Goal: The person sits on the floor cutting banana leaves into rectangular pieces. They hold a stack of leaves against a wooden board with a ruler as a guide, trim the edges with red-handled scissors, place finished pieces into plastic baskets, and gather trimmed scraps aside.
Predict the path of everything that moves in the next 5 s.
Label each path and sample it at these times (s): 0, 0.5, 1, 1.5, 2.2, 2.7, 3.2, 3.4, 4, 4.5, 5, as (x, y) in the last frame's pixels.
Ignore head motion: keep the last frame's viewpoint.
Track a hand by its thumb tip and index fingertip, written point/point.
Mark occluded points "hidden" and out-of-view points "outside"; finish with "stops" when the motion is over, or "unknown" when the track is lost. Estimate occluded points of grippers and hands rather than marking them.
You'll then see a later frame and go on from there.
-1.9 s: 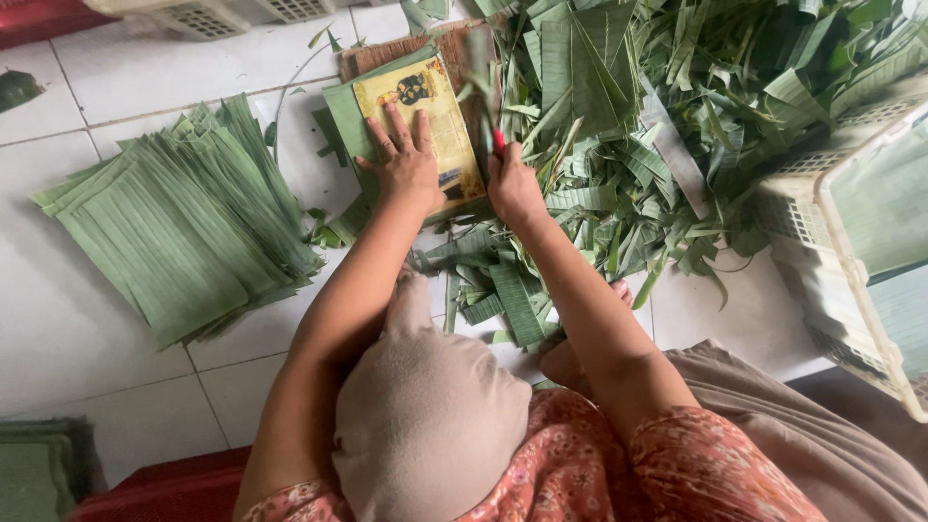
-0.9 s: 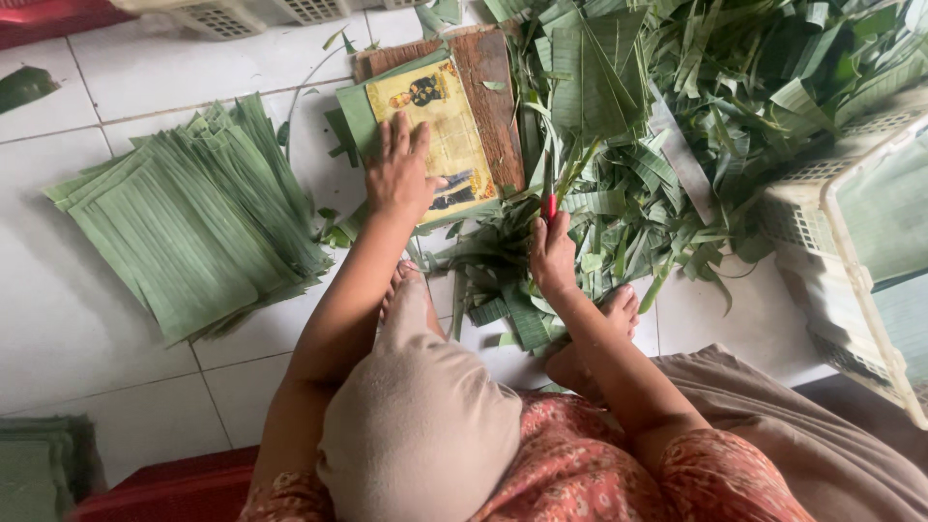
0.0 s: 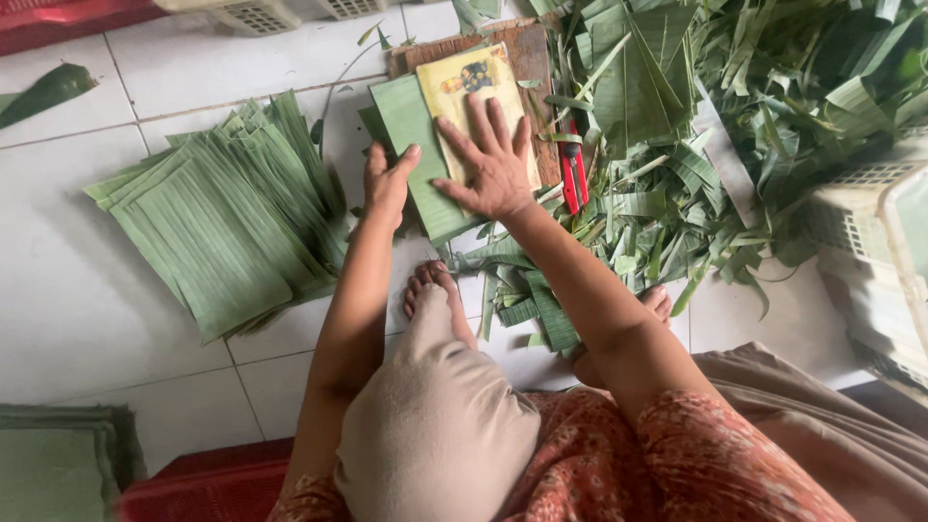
yellow printed template card: (476, 113) (504, 114) stops
stack of trimmed rectangular banana leaves: (418, 157) (352, 89) outside (816, 88) outside outside outside stops
bundle of narrow banana leaf offcuts: (638, 80) (638, 80) (638, 80) (638, 80) (638, 80) (638, 80) (638, 80) (638, 80) (612, 22) (604, 30) (607, 32)
left hand: (415, 147)/(399, 134) (280, 133)/(275, 96) (403, 81)/(404, 37) (612, 52)/(613, 30) (444, 158)/(434, 142) (441, 165)/(427, 128) (324, 207)/(295, 168) (338, 241)/(320, 212) (420, 212)/(414, 192) (416, 211)/(410, 193) (405, 213)/(399, 195)
right hand: (433, 186)/(444, 118) (466, 181)/(460, 150) (513, 64)/(534, 16) unknown

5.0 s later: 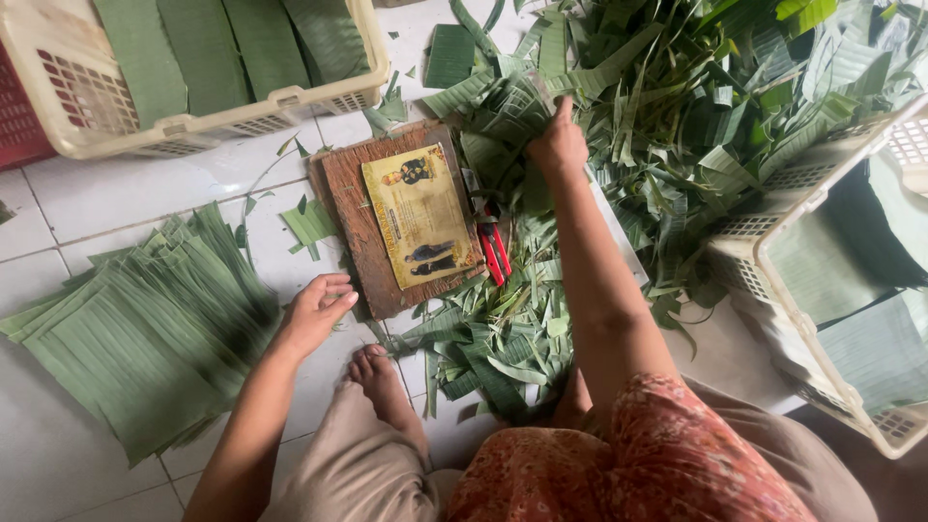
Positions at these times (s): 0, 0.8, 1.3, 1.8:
bundle of narrow banana leaf offcuts: (508, 130) (513, 165) (514, 149) (685, 115)
left hand: (352, 298)/(346, 280) (367, 300)/(363, 284) (379, 296)/(371, 279) (569, 173)/(531, 134)
right hand: (539, 143)/(563, 99) (515, 195)/(532, 170) (530, 179)/(541, 148) (616, 106)/(597, 57)

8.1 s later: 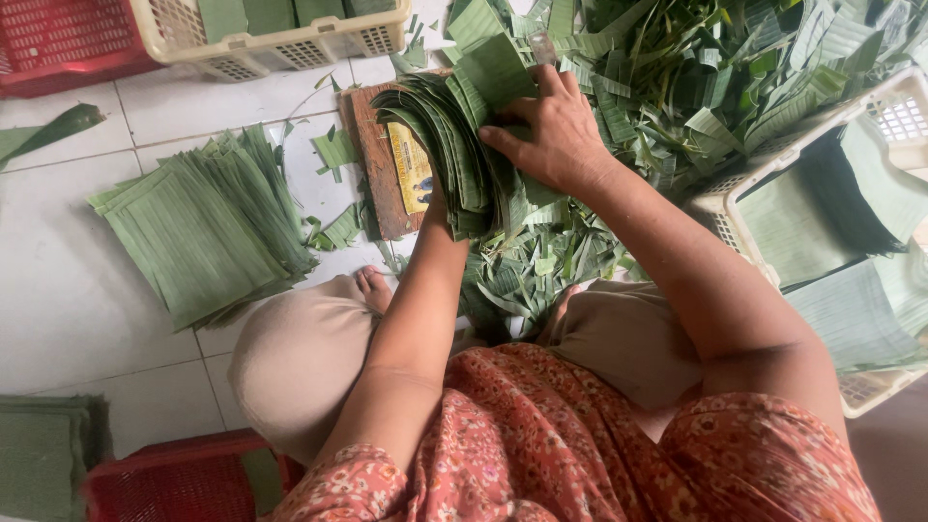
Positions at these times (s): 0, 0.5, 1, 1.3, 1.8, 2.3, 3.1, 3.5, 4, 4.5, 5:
right hand: (485, 141)/(504, 116) (493, 163)/(505, 121) (494, 153)/(507, 119) (508, 150)/(515, 142) (548, 112)/(548, 101) (548, 96)/(553, 97) (489, 158)/(504, 108) (508, 137)/(505, 104) (504, 148)/(513, 121) (506, 127)/(518, 99) (495, 137)/(506, 93)

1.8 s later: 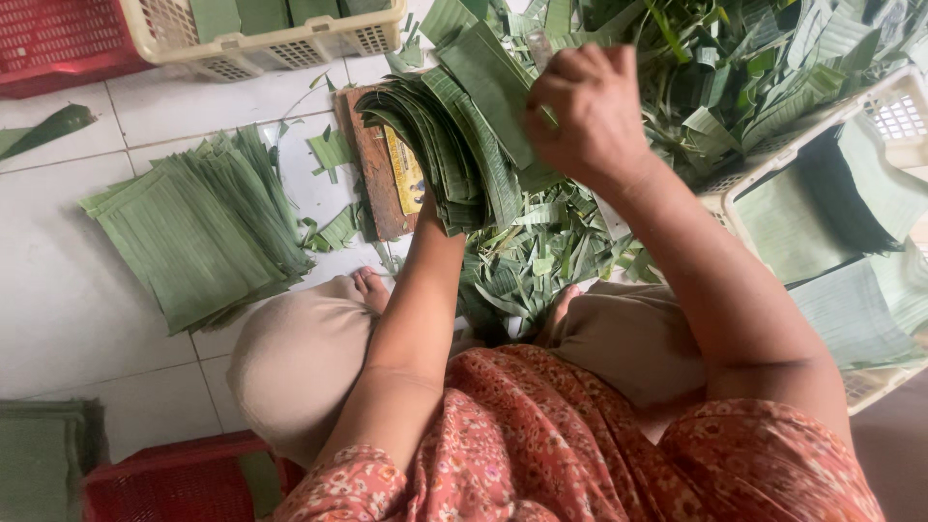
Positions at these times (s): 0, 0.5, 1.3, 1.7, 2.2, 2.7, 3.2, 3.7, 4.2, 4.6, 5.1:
right hand: (542, 111)/(543, 100) (543, 95)/(548, 96) (483, 158)/(498, 107) (503, 136)/(499, 104) (499, 148)/(508, 120) (501, 127)/(512, 98) (490, 136)/(500, 92) (492, 144)/(499, 87) (493, 139)/(500, 107) (528, 100)/(532, 96) (489, 146)/(494, 100)

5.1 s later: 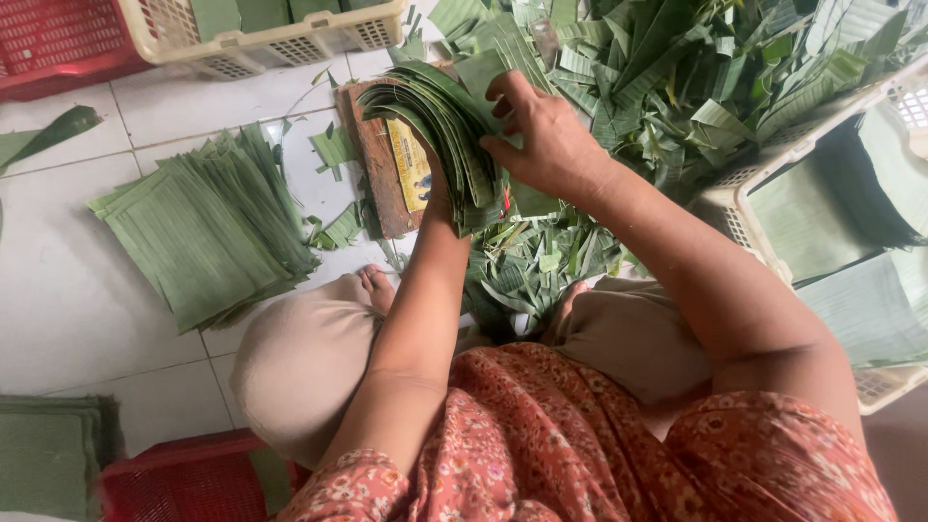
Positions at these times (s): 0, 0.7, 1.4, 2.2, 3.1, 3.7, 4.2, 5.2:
right hand: (492, 140)/(496, 93) (489, 136)/(508, 113) (631, 50)/outside (476, 147)/(477, 93) (578, 52)/(577, 53) (505, 133)/(503, 94) (540, 106)/(532, 79) (500, 137)/(493, 80)

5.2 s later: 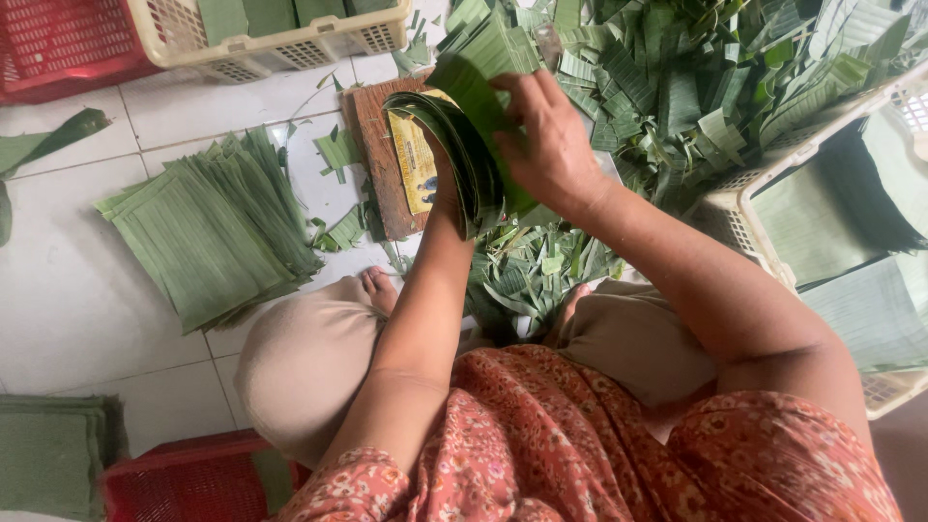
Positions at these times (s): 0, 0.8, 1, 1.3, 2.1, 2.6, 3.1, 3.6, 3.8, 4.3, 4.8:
bundle of narrow banana leaf offcuts: (464, 145) (454, 135) (453, 138) (459, 148) (461, 149) (465, 142) (474, 139) (485, 109) (490, 103) (487, 99) (346, 76)
left hand: (417, 116)/(478, 95) (427, 124)/(459, 98) (460, 130)/(455, 108) (427, 117)/(469, 93) (418, 120)/(480, 104) (413, 116)/(464, 88) (439, 103)/(490, 92) (451, 105)/(506, 92) (464, 104)/(508, 94) (473, 83)/(486, 77) (336, 9)/(328, 20)
right hand: (503, 139)/(496, 83) (477, 172)/(451, 136) (489, 163)/(463, 119) (485, 150)/(497, 92) (494, 154)/(490, 103) (487, 164)/(498, 127) (485, 149)/(498, 125) (511, 131)/(525, 118) (507, 143)/(530, 105) (485, 138)/(511, 76) (437, 157)/(488, 126)

